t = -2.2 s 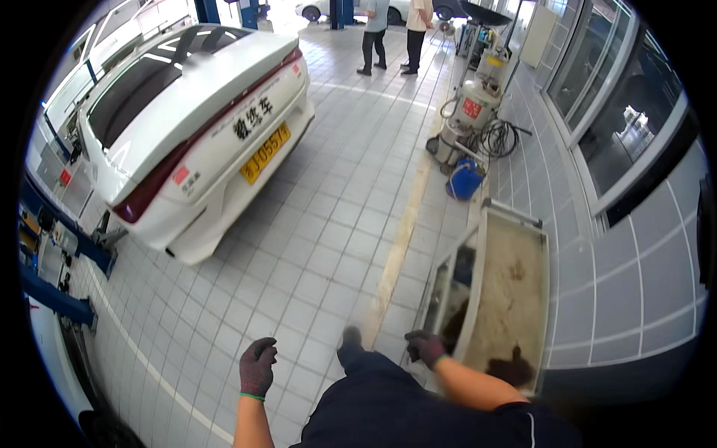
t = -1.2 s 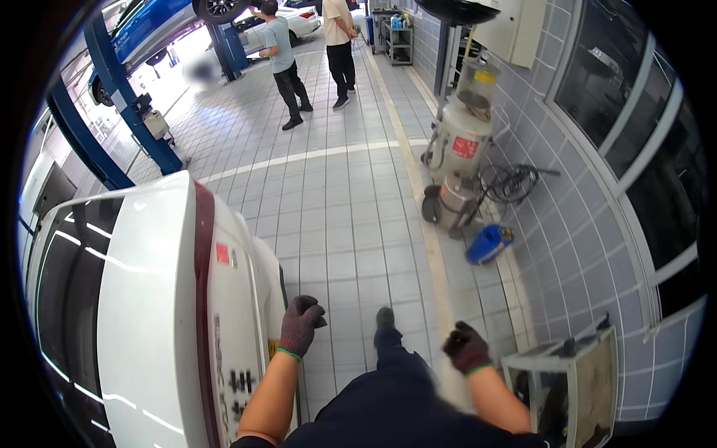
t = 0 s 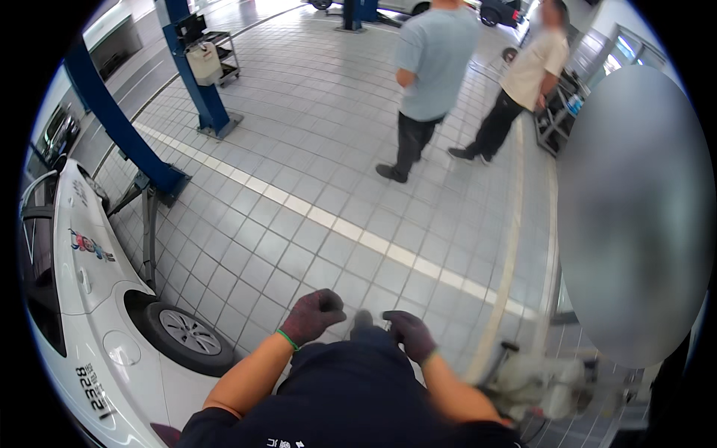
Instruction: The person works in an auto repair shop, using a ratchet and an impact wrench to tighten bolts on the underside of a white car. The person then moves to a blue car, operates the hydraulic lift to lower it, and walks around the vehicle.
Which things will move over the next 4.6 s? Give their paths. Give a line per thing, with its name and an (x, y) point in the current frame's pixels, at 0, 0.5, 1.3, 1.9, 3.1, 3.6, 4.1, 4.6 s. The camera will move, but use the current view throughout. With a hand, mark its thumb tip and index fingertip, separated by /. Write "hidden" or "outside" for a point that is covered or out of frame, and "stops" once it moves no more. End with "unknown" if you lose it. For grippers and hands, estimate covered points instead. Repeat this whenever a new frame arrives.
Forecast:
blue-handled trim clip pry tool: hidden hidden hidden hidden (209, 21) (212, 35) (218, 23) (219, 11)
left hand: (342, 318)/(337, 310) (294, 121)/(296, 119) (281, 39)/(282, 44) (271, 20)/(272, 22) (216, 28)/(215, 30) (230, 22)/(231, 24) (223, 20)/(224, 23) (216, 16)/(216, 18)
right hand: (394, 318)/(384, 318) (299, 127)/(301, 137) (285, 41)/(285, 39) (295, 21)/(293, 22) (224, 16)/(223, 18) (210, 35)/(209, 37) (221, 25)/(219, 26) (223, 13)/(219, 15)

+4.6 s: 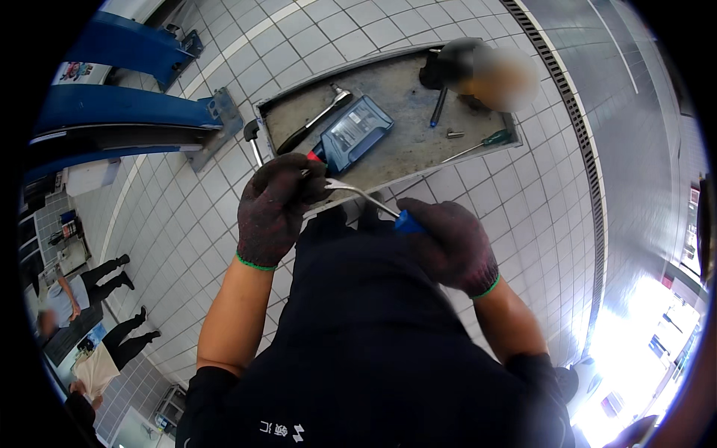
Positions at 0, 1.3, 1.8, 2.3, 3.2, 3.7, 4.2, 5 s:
blue-handled trim clip pry tool: (395, 216) (353, 221) (354, 209) (338, 223) (349, 221) (355, 208) (357, 206) (361, 185)
left hand: (283, 174)/(302, 164) (292, 188)/(296, 174) (267, 169)/(297, 160) (264, 174)/(297, 177) (253, 181)/(286, 182) (256, 179)/(290, 183) (262, 173)/(294, 179) (288, 168)/(309, 172)
right hand: (413, 239)/(406, 203) (375, 238)/(368, 228) (371, 221)/(367, 203) (355, 238)/(353, 206) (385, 226)/(364, 200) (394, 211)/(374, 188) (393, 211)/(373, 188) (376, 199)/(375, 172)

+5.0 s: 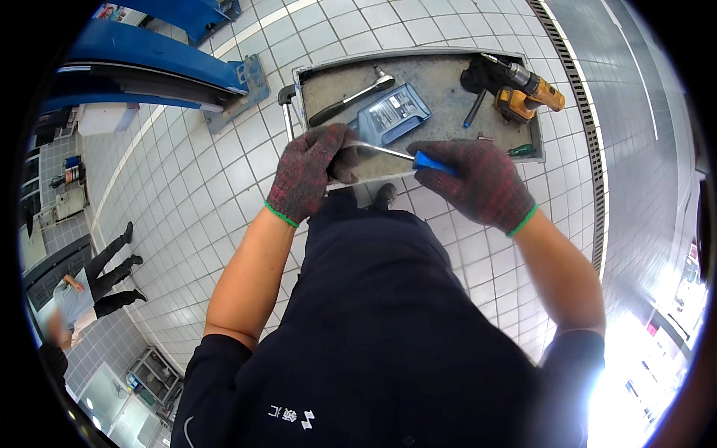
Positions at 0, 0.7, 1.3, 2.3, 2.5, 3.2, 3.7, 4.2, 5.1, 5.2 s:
blue-handled trim clip pry tool: (412, 159) (402, 156) (396, 135) (402, 142) (404, 148) (404, 147) (391, 151) (396, 147) (396, 151) (405, 139)
left hand: (335, 130)/(352, 141) (322, 101)/(353, 97) (344, 81)/(361, 78) (371, 87)/(372, 88) (368, 80)/(380, 93) (378, 70)/(379, 79) (364, 74)/(363, 73) (349, 76)/(349, 73) (340, 69)/(365, 70) (312, 58)/(373, 59)
right hand: (422, 176)/(422, 152) (402, 175)/(399, 165) (403, 148)/(390, 170) (406, 160)/(398, 164) (410, 163)/(394, 171) (412, 160)/(391, 171) (402, 162)/(377, 164) (399, 161)/(394, 154) (400, 165)/(385, 166) (402, 159)/(390, 155)

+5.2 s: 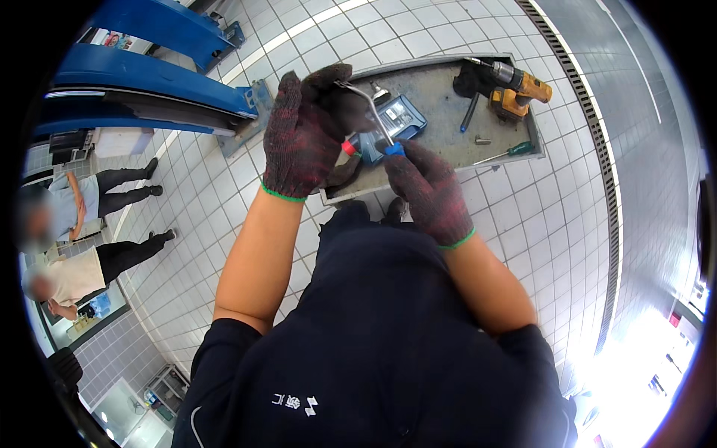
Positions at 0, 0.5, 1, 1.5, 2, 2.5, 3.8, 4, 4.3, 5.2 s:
blue-handled trim clip pry tool: (391, 143) (392, 155) (391, 169) (378, 188) (383, 178) (408, 171) (409, 162) (412, 154) (421, 131) (402, 112)
small square metal clip nut: hidden hidden hidden hidden hidden (336, 137) (354, 133) (374, 148) (369, 142) (352, 127)
left hand: (298, 80)/(351, 75) (334, 124)/(339, 92) (330, 127)/(344, 108) (297, 136)/(317, 111) (276, 122)/(319, 112) (306, 134)/(336, 98) (309, 92)/(361, 77) (324, 92)/(376, 82) (324, 97)/(370, 88) (333, 129)/(349, 102)
right hand: (389, 161)/(381, 160) (384, 175)/(386, 158) (383, 186)/(387, 164) (377, 202)/(374, 200) (386, 191)/(390, 183) (408, 185)/(408, 173) (415, 171)/(403, 171) (413, 168)/(409, 163) (391, 165)/(401, 141) (356, 139)/(365, 121)

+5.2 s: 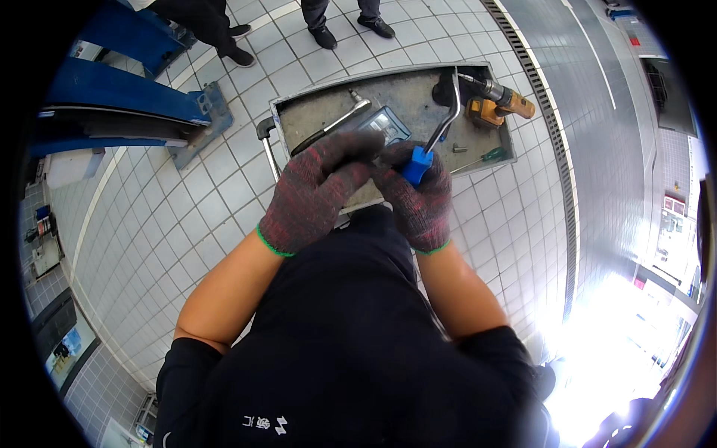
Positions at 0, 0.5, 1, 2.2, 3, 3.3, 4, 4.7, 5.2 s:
blue-handled trim clip pry tool: (427, 149) (430, 135) (454, 150) (402, 146) (395, 156) (395, 157) (404, 140) (429, 173) (428, 179)
small square metal clip nut: (375, 164) (398, 171) (397, 140) hidden hidden hidden hidden (360, 144) (360, 144)
left hand: (360, 168)/(373, 134) (392, 194)/(398, 160) (392, 152)/(386, 125) (325, 122)/(330, 108) (332, 105)/(357, 127) (337, 99)/(356, 123) (391, 126)/(391, 131) (355, 132)/(366, 160) (347, 132)/(360, 153)
right hand: (378, 175)/(386, 155) (406, 176)/(404, 147) (460, 169)/(454, 143) (408, 161)/(405, 132) (402, 169)/(398, 151) (406, 171)/(399, 154) (411, 143)/(405, 136) (440, 193)/(428, 162) (441, 199)/(429, 170)

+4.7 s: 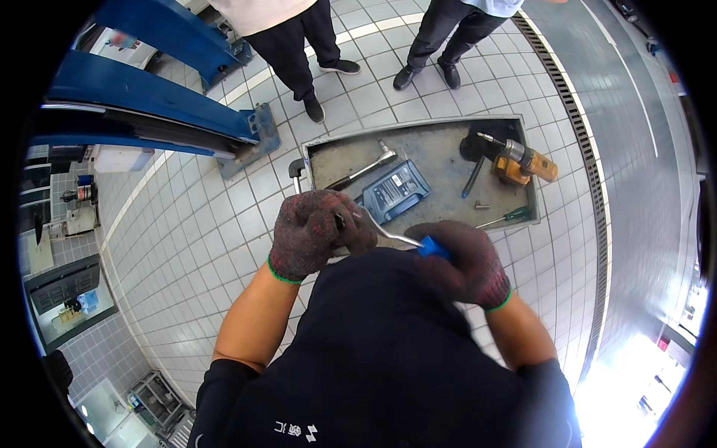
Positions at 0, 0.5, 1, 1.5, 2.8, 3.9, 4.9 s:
blue-handled trim clip pry tool: (418, 243) (415, 249) (424, 205) (430, 249) (452, 213) hidden hidden
small square metal clip nut: (339, 221) (342, 219) hidden hidden hidden (616, 285) hidden
left hand: (332, 212)/(348, 233) (326, 212)/(347, 224) (399, 270)/(399, 266) (372, 259)/(368, 240) (423, 260)/(422, 256) (616, 275)/(614, 274) unknown
right hand: (416, 267)/(412, 236) (414, 274)/(410, 244) (417, 226)/(421, 219) (431, 268)/(427, 246) (431, 265)/(430, 246) (616, 293)/(626, 284) unknown

